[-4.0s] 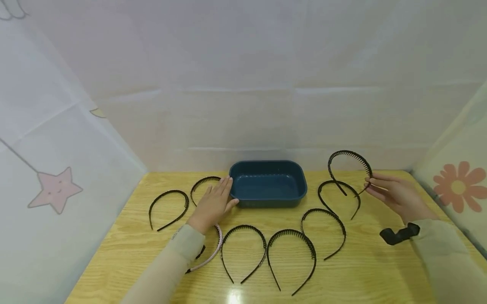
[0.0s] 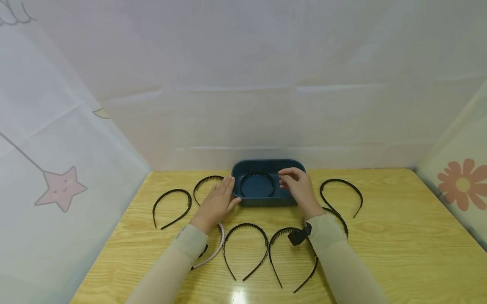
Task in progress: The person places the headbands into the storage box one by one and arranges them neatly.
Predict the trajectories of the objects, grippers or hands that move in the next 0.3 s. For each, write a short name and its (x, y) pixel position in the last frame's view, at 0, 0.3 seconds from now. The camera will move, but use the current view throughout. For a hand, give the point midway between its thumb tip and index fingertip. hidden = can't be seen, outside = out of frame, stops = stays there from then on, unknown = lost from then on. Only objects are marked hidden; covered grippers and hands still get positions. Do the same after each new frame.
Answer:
right hand: (274, 174) (289, 174)

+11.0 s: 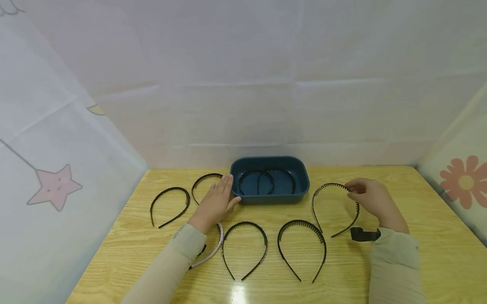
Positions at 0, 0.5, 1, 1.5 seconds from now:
thin black wavy headband: (336, 209) (339, 191) (335, 175) (328, 167)
right hand: (339, 190) (350, 179) (351, 171) (345, 167)

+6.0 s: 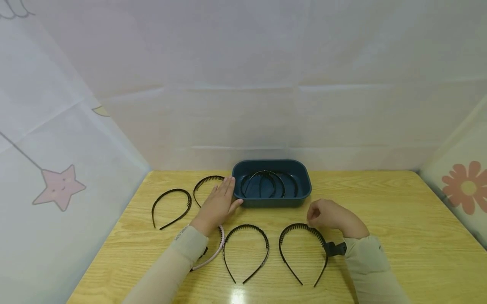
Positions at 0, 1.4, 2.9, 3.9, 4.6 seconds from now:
black long-toothed comb headband: (304, 253) (304, 249) (291, 203) (286, 177) (280, 178)
right hand: (302, 224) (302, 223) (303, 187) (301, 176) (295, 176)

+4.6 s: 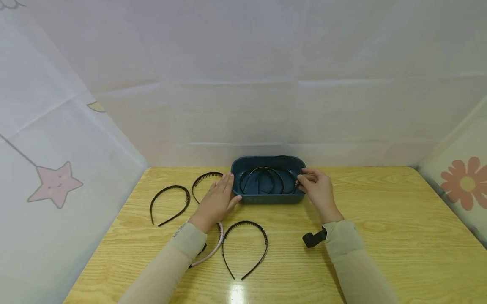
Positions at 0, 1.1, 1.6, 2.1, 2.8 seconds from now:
right hand: (294, 172) (285, 179) (270, 189) (260, 209) (254, 231)

